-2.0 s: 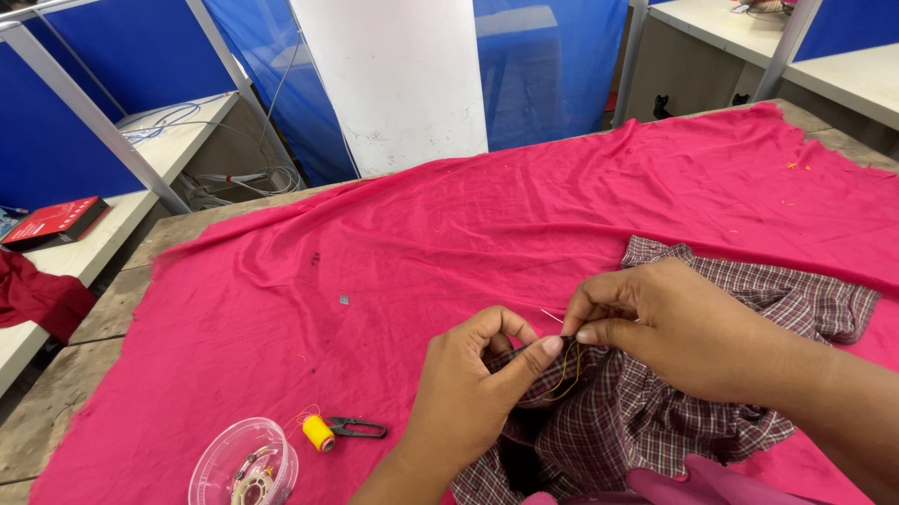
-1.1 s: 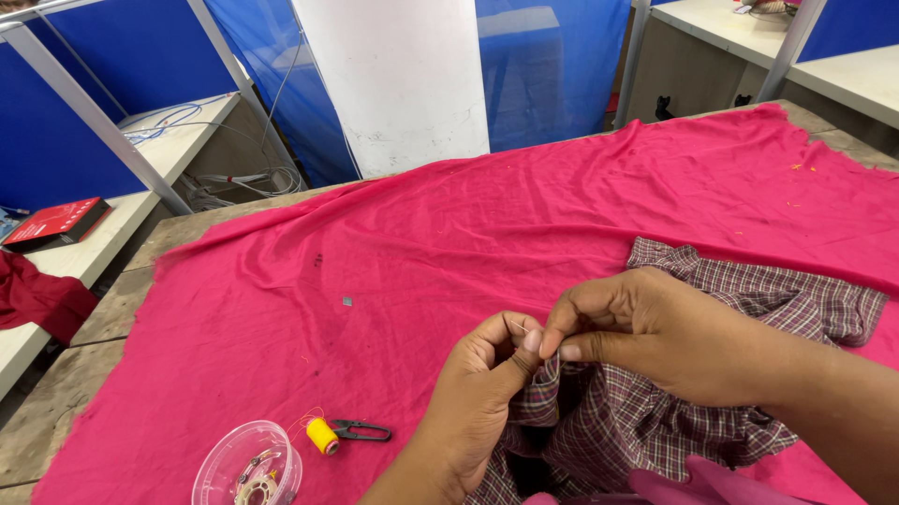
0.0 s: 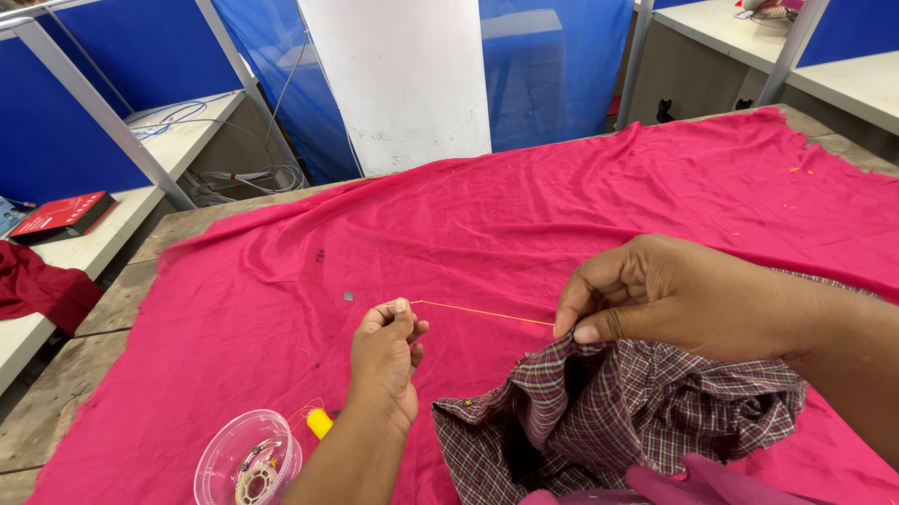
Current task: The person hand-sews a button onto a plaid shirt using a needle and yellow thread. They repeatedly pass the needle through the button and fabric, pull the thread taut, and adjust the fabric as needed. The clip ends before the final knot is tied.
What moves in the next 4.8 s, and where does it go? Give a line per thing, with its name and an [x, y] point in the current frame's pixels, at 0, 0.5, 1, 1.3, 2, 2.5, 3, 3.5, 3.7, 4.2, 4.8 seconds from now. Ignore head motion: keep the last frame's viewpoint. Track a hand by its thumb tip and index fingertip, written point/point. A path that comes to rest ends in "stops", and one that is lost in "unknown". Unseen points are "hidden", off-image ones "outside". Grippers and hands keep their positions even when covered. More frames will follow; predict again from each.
maroon plaid shirt: [646, 393] [649, 399] [649, 428] [647, 441] [636, 412] [604, 384] [593, 364] [596, 360] [595, 361] [602, 371] [604, 373]
needle with yellow thread: [413, 303] [416, 305] [400, 313] [390, 329] [508, 311] [506, 286] [505, 275] [500, 273] [505, 271] [516, 278] [510, 289]
left hand: [406, 302]/[410, 307] [408, 304]/[413, 307] [389, 308]/[394, 311] [378, 315]/[379, 318] [509, 317]/[512, 315] [503, 301]/[513, 288] [500, 290]/[512, 273] [501, 283]/[506, 274] [504, 282]/[509, 279] [515, 293]/[516, 293] [512, 306]/[515, 295]
right hand: [574, 341]/[561, 340] [579, 353]/[566, 353] [574, 396]/[560, 400] [574, 413]/[560, 414] [528, 327]/[518, 318] [518, 267]/[508, 257] [517, 250]/[507, 245] [520, 267]/[498, 257] [520, 268]/[503, 266] [530, 266]/[517, 269] [527, 282]/[512, 281]

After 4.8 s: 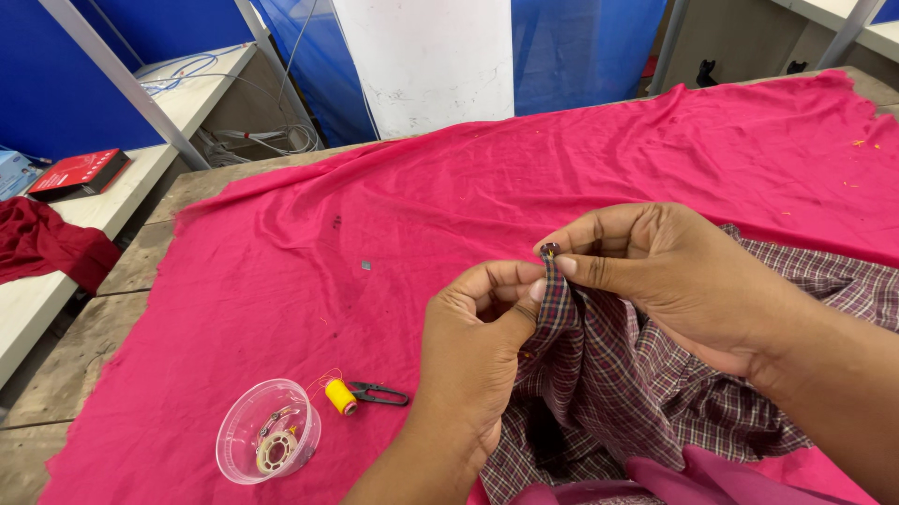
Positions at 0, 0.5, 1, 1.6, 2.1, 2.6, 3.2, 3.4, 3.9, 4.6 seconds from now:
maroon plaid shirt: [649, 368] [649, 368] [649, 372] [659, 381] [668, 383] [676, 391] [680, 404] [682, 410] [679, 407] [672, 393]
needle with yellow thread: [545, 269] [546, 263] [549, 262] hidden hidden hidden [555, 325] [566, 325] [554, 329] [557, 330]
left hand: [547, 288]/[549, 275] [543, 275]/[546, 262] [545, 278]/[551, 260] [543, 292]/[548, 284] [552, 326]/[554, 314] [550, 325]/[546, 304] [551, 332]/[568, 311] [554, 339]/[572, 316] [550, 340]/[563, 332] [549, 331]/[549, 325]
right hand: [565, 262]/[547, 260] [569, 256]/[551, 254] [574, 248]/[555, 245] [566, 267]/[555, 269] [583, 309]/[560, 296] [578, 324]/[567, 317] [578, 328]/[564, 324] [576, 327]/[568, 326] [574, 329]/[562, 329] [595, 356]/[585, 347]

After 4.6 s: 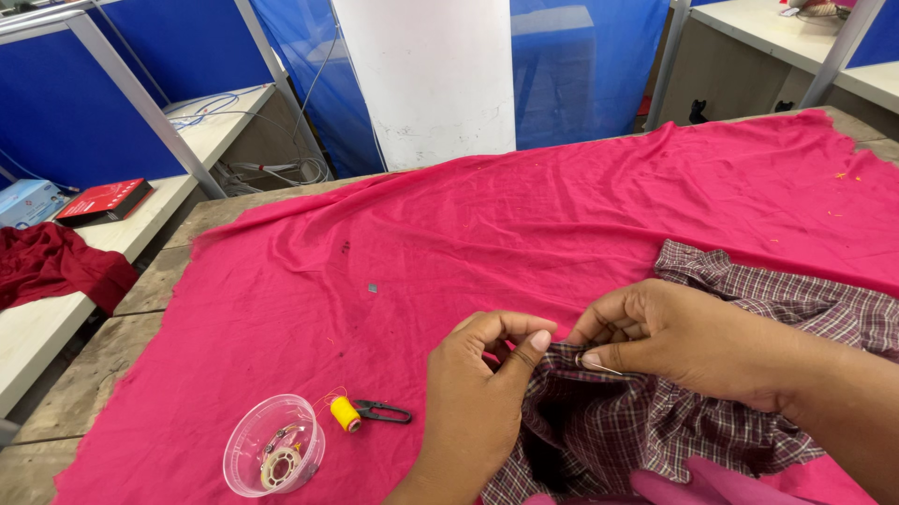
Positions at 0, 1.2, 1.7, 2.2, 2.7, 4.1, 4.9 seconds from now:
maroon plaid shirt: [660, 398] [671, 421] [666, 443] [652, 463] [650, 456] [694, 363] [691, 356]
needle with yellow thread: [552, 337] [580, 357] [559, 381] [547, 407] [537, 408] [501, 333] [507, 327]
left hand: [545, 337]/[545, 332] [575, 359]/[563, 358] [552, 383]/[543, 384] [537, 409]/[528, 411] [526, 411]/[523, 413] [492, 325]/[494, 329] [506, 327]/[508, 333]
right hand: [589, 364]/[581, 357] [571, 348]/[569, 365] [568, 368]/[561, 386] [555, 394]/[548, 400] [554, 386]/[549, 384] [577, 352]/[572, 346] [583, 365]/[569, 362]

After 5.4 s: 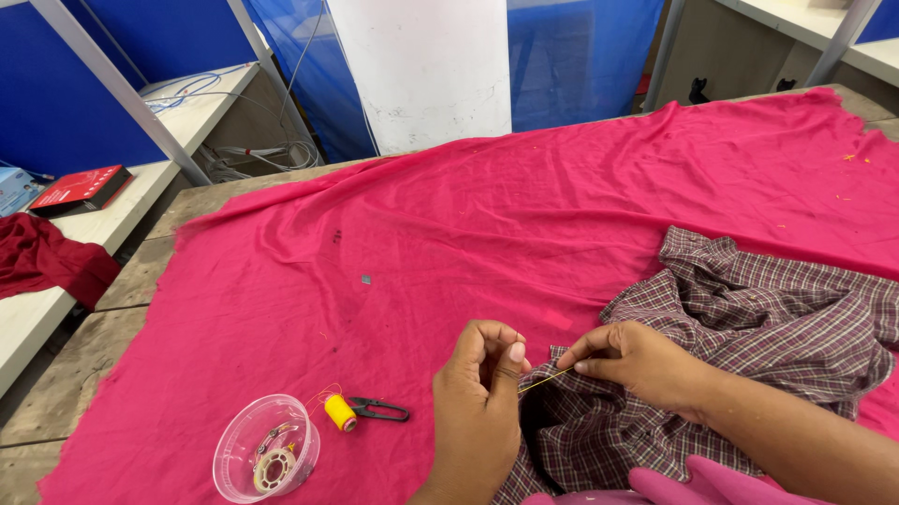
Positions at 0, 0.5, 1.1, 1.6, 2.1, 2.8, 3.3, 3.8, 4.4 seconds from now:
maroon plaid shirt: [702, 358] [704, 364] [706, 357] [711, 361] [715, 384] [715, 411] [725, 393] [738, 370] [766, 363]
needle with yellow thread: [523, 342] [508, 338] [528, 344] [529, 353] [526, 380] [525, 422] [535, 408] [562, 387] [606, 394]
left hand: [517, 343]/[517, 347] [505, 337]/[506, 342] [526, 345]/[522, 348] [526, 353]/[521, 356] [521, 384]/[518, 386] [520, 428]/[523, 423] [528, 413]/[528, 407] [555, 391]/[555, 390] [598, 397]/[603, 396]
right hand: [571, 366]/[559, 367] [570, 367]/[558, 360] [570, 369]/[551, 363] [574, 368]/[560, 361] [574, 404]/[551, 395] [578, 398]/[558, 391] [585, 412]/[572, 393] [601, 400]/[588, 391] [619, 374]/[603, 375]

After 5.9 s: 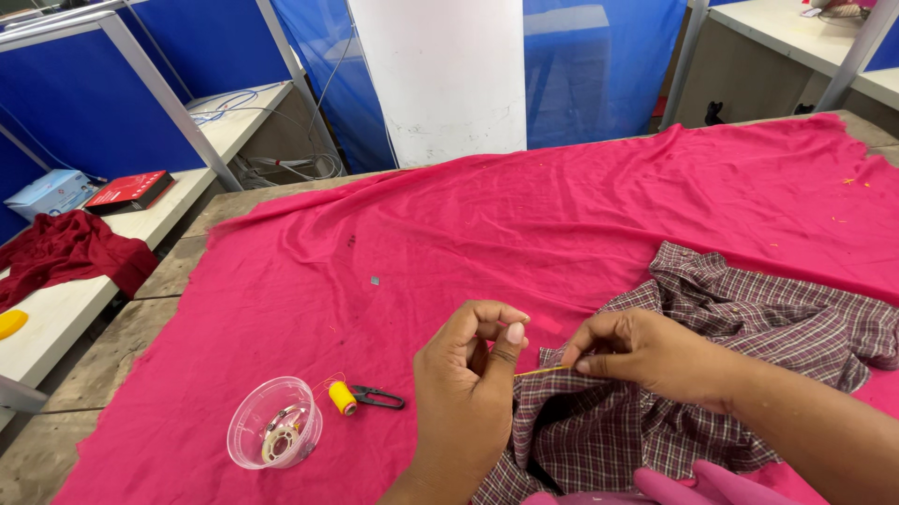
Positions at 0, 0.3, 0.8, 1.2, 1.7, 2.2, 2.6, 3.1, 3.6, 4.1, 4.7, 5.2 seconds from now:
maroon plaid shirt: [695, 348] [686, 346] [676, 350] [658, 378] [661, 379] [664, 382] [670, 390] [668, 393] [643, 393] [628, 377] [632, 386] [661, 382]
needle with yellow thread: [524, 324] [503, 301] [503, 297] [548, 287] [552, 297] [563, 304] [574, 313] [559, 295] [553, 288] [537, 293] [543, 308] [547, 327]
left hand: [520, 326]/[520, 325] [499, 301]/[500, 301] [497, 303]/[498, 302] [543, 294]/[542, 283] [546, 300]/[551, 301] [557, 314]/[554, 312] [563, 321]/[557, 326] [554, 301]/[548, 302] [551, 299]/[546, 301] [535, 303]/[530, 303] [538, 314]/[541, 317] [549, 334]/[551, 337]
right hand: [575, 366]/[562, 366] [569, 402]/[553, 402] [552, 351]/[540, 351] [569, 275]/[555, 270] [551, 299]/[547, 296] [573, 286]/[555, 272] [571, 299]/[556, 291] [571, 294]/[559, 289] [571, 279]/[554, 261] [556, 285]/[541, 268] [545, 295]/[537, 283] [550, 318]/[541, 304]

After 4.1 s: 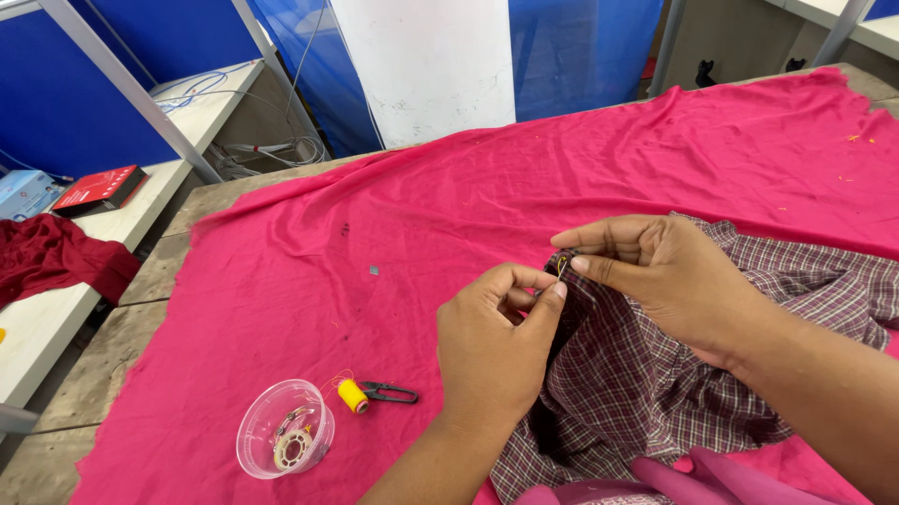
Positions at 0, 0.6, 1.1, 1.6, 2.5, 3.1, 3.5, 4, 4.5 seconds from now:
maroon plaid shirt: [660, 358] [667, 367] [698, 362] [706, 349] [706, 326] [709, 329] [715, 335] [726, 345] [723, 339]
needle with yellow thread: [560, 275] [566, 290] [570, 310] [568, 326] [572, 308] [565, 319] [562, 322] hidden hidden
left hand: [559, 287]/[553, 286] [562, 298]/[564, 300] [573, 317]/[574, 319] [568, 324]/[570, 328] [568, 321]/[575, 313] [565, 324]/[567, 329] [561, 320]/[553, 325] [569, 330]/[546, 316] [563, 321]/[558, 327]
right hand: [578, 265]/[559, 247] [568, 277]/[557, 264] [575, 300]/[564, 286] [578, 318]/[560, 312] [579, 290]/[575, 280] [573, 312]/[567, 305] [578, 324]/[563, 317] [579, 336]/[561, 327] [580, 323]/[558, 311]

